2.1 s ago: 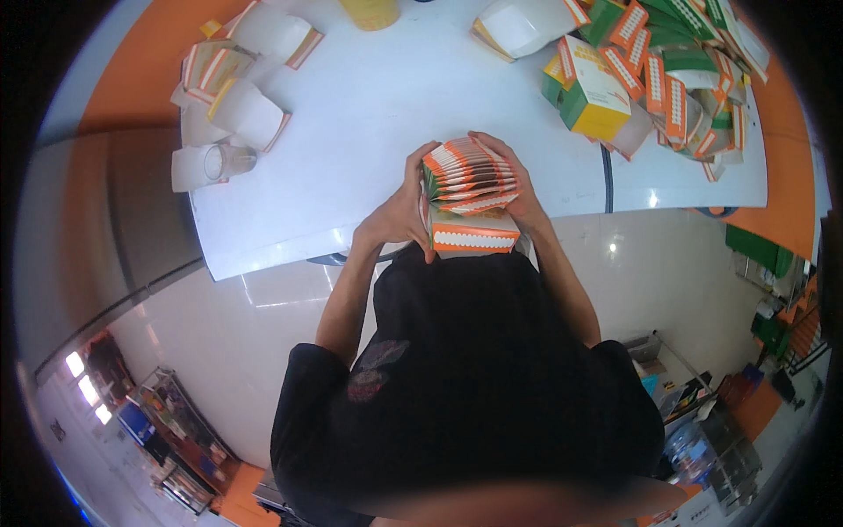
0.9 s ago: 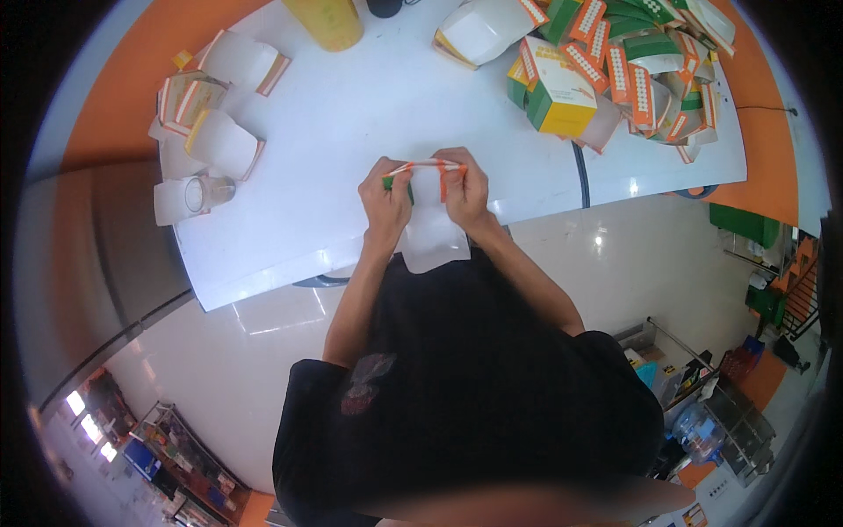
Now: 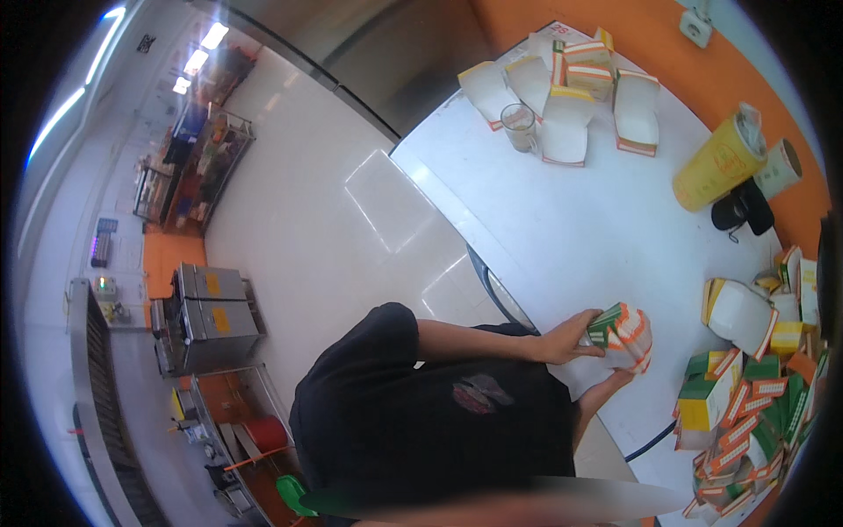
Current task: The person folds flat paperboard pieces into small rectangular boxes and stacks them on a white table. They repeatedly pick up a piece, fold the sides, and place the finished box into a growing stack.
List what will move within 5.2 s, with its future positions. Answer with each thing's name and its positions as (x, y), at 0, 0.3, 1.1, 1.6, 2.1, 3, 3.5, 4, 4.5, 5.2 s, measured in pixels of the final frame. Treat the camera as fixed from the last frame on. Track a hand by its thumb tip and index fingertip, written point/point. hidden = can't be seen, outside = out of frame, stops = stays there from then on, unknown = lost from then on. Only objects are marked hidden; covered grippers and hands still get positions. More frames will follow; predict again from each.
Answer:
stack of nested paperboard boxes: (616, 343) (614, 346) (616, 323) (625, 334) stops
left hand: (599, 356)/(601, 309) (596, 361)/(604, 313) (610, 314)/(615, 293) (612, 309)/(625, 299) (614, 311)/(627, 301) (615, 318)/(630, 305) (615, 323)/(631, 309) (616, 329)/(630, 310) (616, 322)/(629, 306) (617, 322)/(629, 308)
right hand: (627, 366)/(630, 343) (617, 369)/(626, 358) (614, 374)/(643, 382) (612, 373)/(632, 373) (615, 372)/(632, 373) (617, 370)/(638, 366) (619, 370)/(643, 366) (618, 368)/(638, 365) stops

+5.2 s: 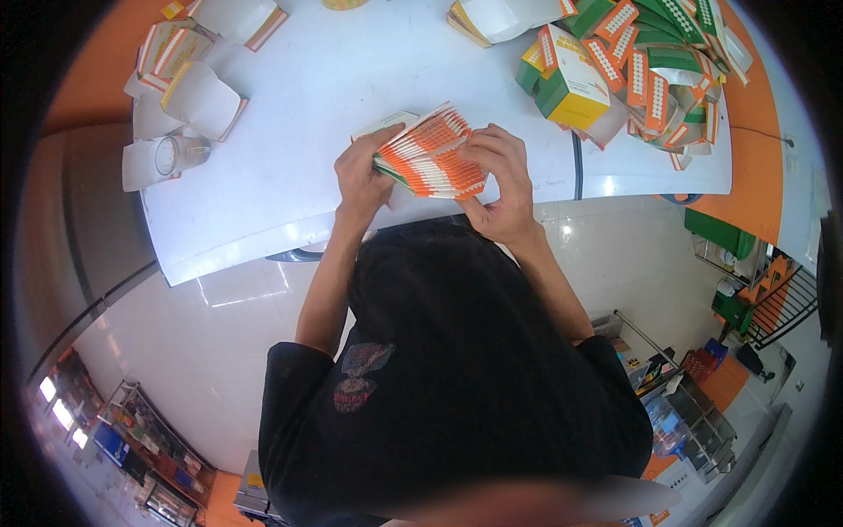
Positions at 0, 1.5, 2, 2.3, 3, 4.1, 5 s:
stack of nested paperboard boxes: (427, 155) (425, 156) (418, 160) (413, 164) (381, 132) (420, 131) (414, 69)
single open paperboard clamshell box: (204, 101) (204, 101) (204, 101) (204, 101) (204, 101) (210, 98) (240, 133)
left hand: (408, 152)/(399, 130) (407, 153)/(399, 130) (399, 155)/(392, 132) (401, 158)/(390, 133) (362, 129)/(354, 119) (236, 100)/(224, 149) (210, 135)/(191, 103)
right hand: (456, 184)/(455, 156) (449, 189)/(442, 146) (438, 190)/(425, 145) (428, 187)/(417, 145) (368, 108)/(370, 81) (462, 93)/(449, 72) (532, 44)/(544, 9)

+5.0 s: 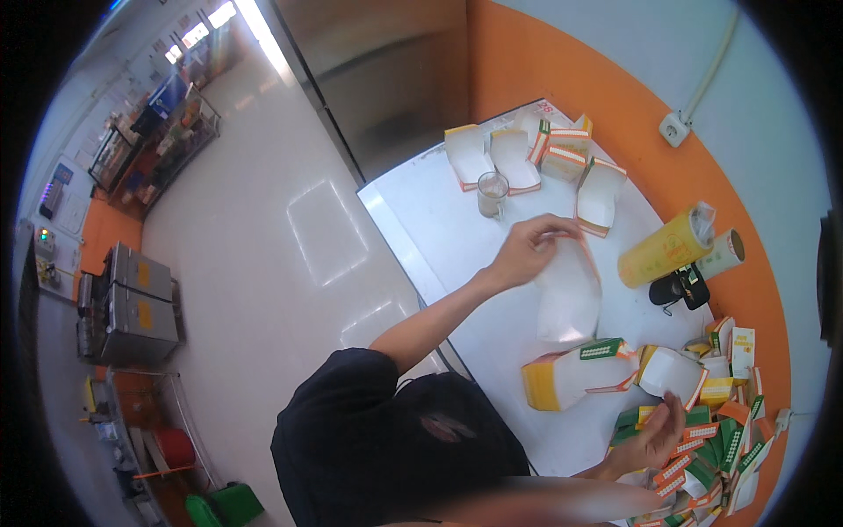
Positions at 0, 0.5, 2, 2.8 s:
single open paperboard clamshell box: (568, 283) (557, 374) (552, 400) (637, 451)
left hand: (550, 250)/(574, 233) (579, 314)/(608, 288) (590, 326)/(599, 345) (611, 326)/(596, 313)
right hand: (664, 408)/(684, 398) (607, 345)/(633, 317) (599, 394)/(590, 393) (624, 457)/(627, 445)

